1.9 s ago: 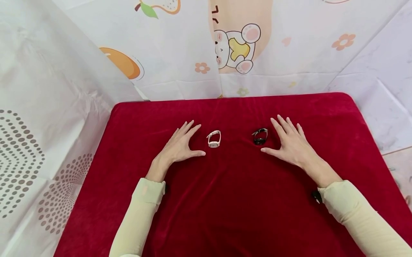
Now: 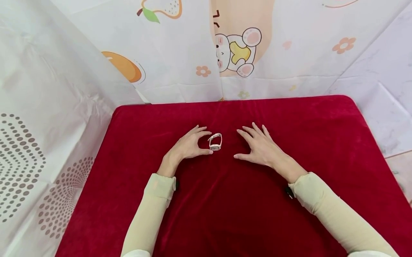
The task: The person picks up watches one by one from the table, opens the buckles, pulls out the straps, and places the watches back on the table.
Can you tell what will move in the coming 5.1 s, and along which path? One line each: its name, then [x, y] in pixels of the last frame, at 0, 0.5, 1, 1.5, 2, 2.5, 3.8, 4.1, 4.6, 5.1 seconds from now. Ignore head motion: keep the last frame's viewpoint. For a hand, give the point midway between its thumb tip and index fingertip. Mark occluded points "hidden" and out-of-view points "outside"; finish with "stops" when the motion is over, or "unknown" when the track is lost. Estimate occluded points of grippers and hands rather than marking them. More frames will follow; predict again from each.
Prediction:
pale pink wristwatch: [216, 142] [216, 142] [215, 142] [215, 142] [216, 142] [217, 143] [219, 139] [219, 137] [219, 135] [220, 133]
left hand: [210, 143] [210, 143] [211, 142] [211, 143] [212, 144] [213, 144] [215, 140] [214, 139] [215, 135] [214, 133]
right hand: [235, 144] [232, 144] [225, 143] [221, 143] [221, 143] [220, 143] [220, 139] [220, 138] [221, 136] [222, 134]

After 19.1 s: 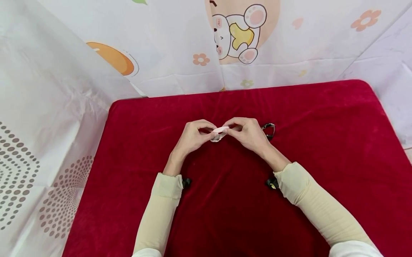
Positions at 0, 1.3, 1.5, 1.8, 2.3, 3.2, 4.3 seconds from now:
right hand: [222, 129] [224, 126] [225, 125] [226, 125] [226, 124] [225, 123] [229, 120]

